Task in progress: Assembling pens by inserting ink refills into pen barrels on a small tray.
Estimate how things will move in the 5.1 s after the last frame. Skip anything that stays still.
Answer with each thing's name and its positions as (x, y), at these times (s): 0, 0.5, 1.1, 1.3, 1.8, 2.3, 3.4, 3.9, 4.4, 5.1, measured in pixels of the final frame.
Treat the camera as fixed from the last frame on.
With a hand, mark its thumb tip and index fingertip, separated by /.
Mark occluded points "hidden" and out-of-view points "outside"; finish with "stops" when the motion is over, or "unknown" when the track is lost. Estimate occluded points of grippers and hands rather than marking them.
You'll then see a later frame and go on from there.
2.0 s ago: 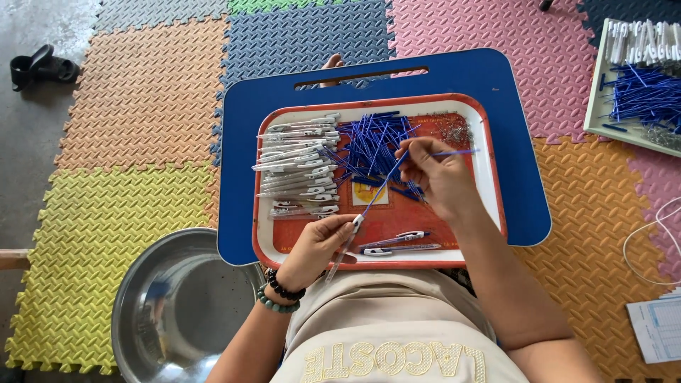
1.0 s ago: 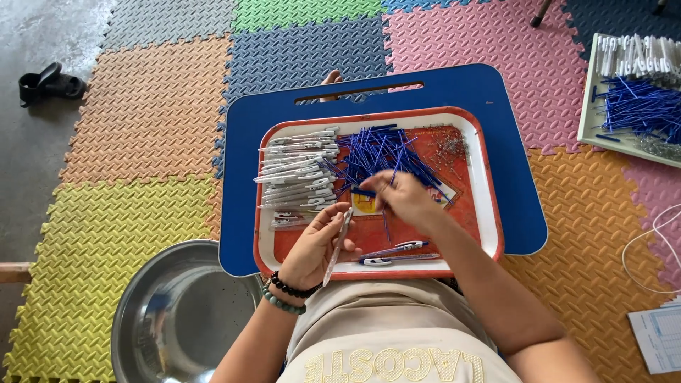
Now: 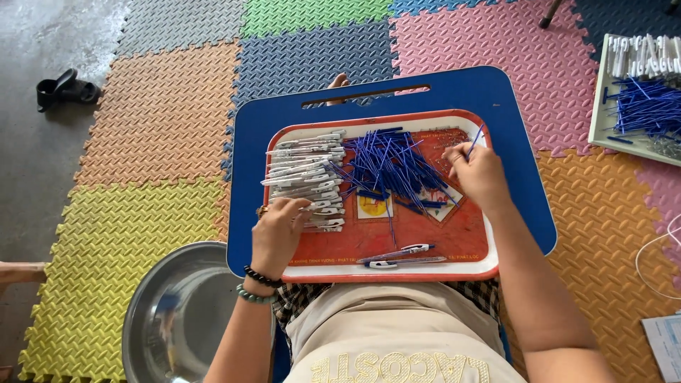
clear pen with white clip: (397, 253) (397, 253) (373, 236) (337, 216) (331, 230) (360, 243) (371, 239) (382, 233) (382, 234) (369, 208)
thin blue ink refill: (472, 147) (423, 209) (411, 229) (405, 218) (390, 192) (396, 205) (411, 208) (426, 204) (432, 196) (420, 191)
left hand: (307, 211)/(311, 202) (351, 232)/(350, 223) (367, 245)/(372, 232) (335, 215)/(337, 205) (329, 221)/(328, 200) (362, 231)/(358, 209) (375, 232)/(371, 210) (382, 228)/(377, 203) (383, 230)/(380, 199) (370, 210)/(366, 173)
right hand: (444, 150)/(446, 162) (429, 247)/(424, 235) (387, 223)/(388, 223) (366, 197)/(371, 192) (379, 183)/(376, 170) (381, 218)/(383, 212) (374, 223)/(380, 220) (393, 209)/(398, 207) (399, 204)/(404, 199) (378, 201)/(387, 192)

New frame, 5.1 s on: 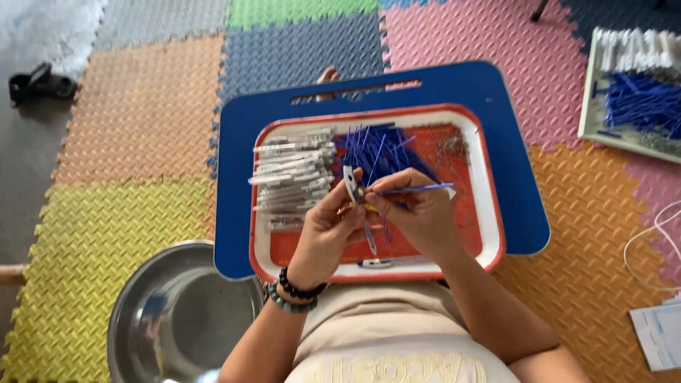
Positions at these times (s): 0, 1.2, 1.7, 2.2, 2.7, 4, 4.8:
clear pen with white clip: (360, 207) (353, 179) (357, 172) (350, 197) (338, 216) (339, 263) (308, 214)
thin blue ink refill: (411, 189) (391, 166) (397, 112) (411, 135) (391, 180) (420, 200) (509, 131)
thin blue ink refill: hidden hidden hidden hidden hidden (381, 218) (468, 143)
left hand: (361, 209)/(356, 171) (353, 176)/(349, 148) (358, 177)/(360, 154) (352, 196)/(359, 172) (346, 199)/(352, 194) (346, 248)/(355, 246) (298, 220)/(306, 214)
right hand: (369, 200)/(377, 190) (358, 165)/(360, 160) (359, 124)/(359, 130) (379, 158)/(380, 164) (369, 178)/(361, 194) (402, 199)/(391, 203) (498, 121)/(487, 127)

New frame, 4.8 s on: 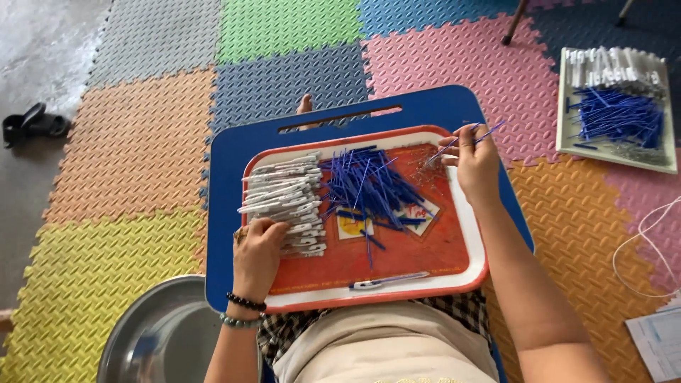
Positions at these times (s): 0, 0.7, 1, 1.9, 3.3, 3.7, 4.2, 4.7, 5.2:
clear pen with white clip: (388, 281) (388, 281) (388, 281) (370, 233) (346, 247) (348, 241) (346, 239) (349, 242) (340, 247)
thin blue ink refill: (481, 137) (421, 213) (394, 247) (398, 240) (387, 219) (396, 222) (389, 232) (389, 237) hidden
left hand: (282, 233)/(290, 227) (296, 214)/(277, 192) (286, 211)/(263, 190) (274, 224)/(265, 202) (343, 245)/(351, 227) (346, 247)/(345, 215) (343, 241)/(342, 212) (346, 245)/(340, 216) (338, 247)/(341, 220)
right hand: (470, 128)/(461, 135) (392, 175)/(392, 169) (404, 240)/(398, 238) (384, 244)/(383, 237) (361, 235)/(361, 227) (362, 232)/(368, 222) (352, 239)/(360, 232) (351, 238)/(357, 232) (367, 222)/(373, 189)

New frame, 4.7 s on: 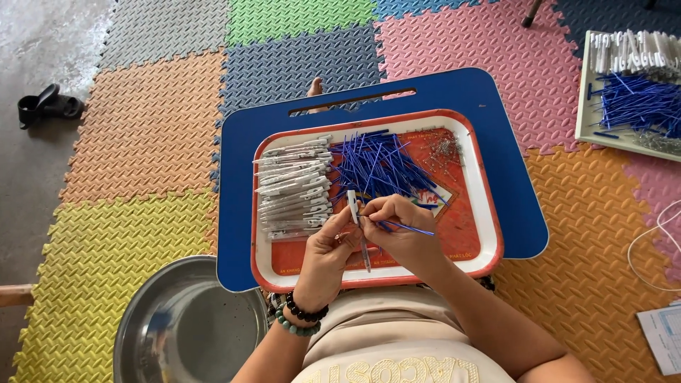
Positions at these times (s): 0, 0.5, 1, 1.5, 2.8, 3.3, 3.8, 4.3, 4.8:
clear pen with white clip: (360, 230) (351, 235) (360, 233) (362, 235) (350, 247) (347, 237) (337, 266) (334, 258) (275, 208)
thin blue ink refill: hidden hidden hidden hidden (394, 204) (373, 193) (377, 204) (372, 211) (468, 125)
left hand: (356, 233)/(351, 204) (349, 235)/(352, 208) (356, 245)/(367, 225) (354, 248)/(366, 234) (349, 252)/(364, 229) (348, 243)/(358, 215) (353, 246)/(362, 221) (352, 237)/(361, 241) (281, 222)/(277, 206)
right hand: (363, 226)/(369, 219) (378, 210)/(385, 178) (370, 206)/(374, 215) (376, 210)/(371, 214) (427, 166)/(417, 167) (366, 213)/(356, 207) (368, 218)/(362, 217) (366, 222)/(358, 222) (465, 122)/(448, 126)

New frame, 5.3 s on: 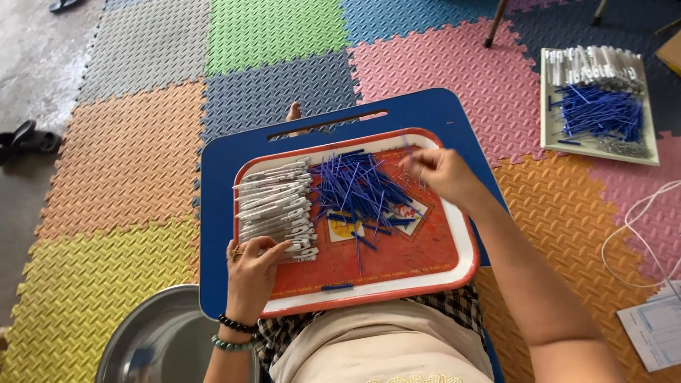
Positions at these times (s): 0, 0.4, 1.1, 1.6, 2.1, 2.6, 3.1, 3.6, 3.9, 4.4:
thin blue ink refill: (408, 155) (400, 191) (387, 250) (399, 253) stops
large stainless steel bowl: (176, 353) (176, 353) (176, 353) (176, 353) (158, 374) (129, 381) (132, 65) outside (510, 38) (535, 80)
left hand: (279, 258)/(289, 245) (309, 275)/(278, 220) (315, 262)/(287, 213) (271, 214)/(249, 189) (237, 321)/(214, 312) (209, 319)/(197, 333) (171, 124)/(165, 99) (352, 80)/(369, 71) (330, 129)/(330, 126) (312, 140)/(310, 142)
right hand: (405, 168)/(402, 167) (366, 255)/(353, 254) (387, 245)/(387, 240) (439, 206)/(451, 178) (487, 183)/(493, 171) (466, 76)/(462, 69) (385, 11)/(365, 27) (442, 87)/(442, 90) (516, 115)/(520, 121) (522, 143)/(518, 143)

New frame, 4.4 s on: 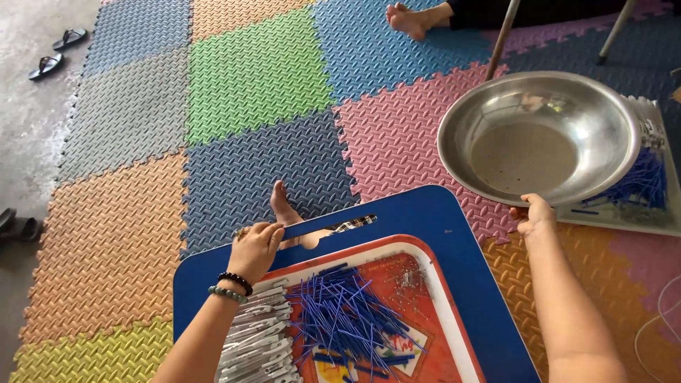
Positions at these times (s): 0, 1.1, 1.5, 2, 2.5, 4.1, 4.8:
large stainless steel bowl: (538, 139) (524, 146) (524, 146) (524, 146) (524, 146) (560, 92) hidden
clear plastic tub of pens: hidden hidden outside (635, 26) (493, 72) outside outside
left hand: (282, 232)/(281, 227) (295, 241)/(286, 234) (291, 236)/(281, 231) (286, 238)/(277, 236) (289, 187)/(288, 167) (262, 295)/(269, 287) outside
right hand: (527, 196)/(522, 195) (610, 114)/(643, 96) (623, 33)/outside (619, 55)/(639, 40) (507, 143)/(521, 137) (605, 168)/(583, 146) unknown

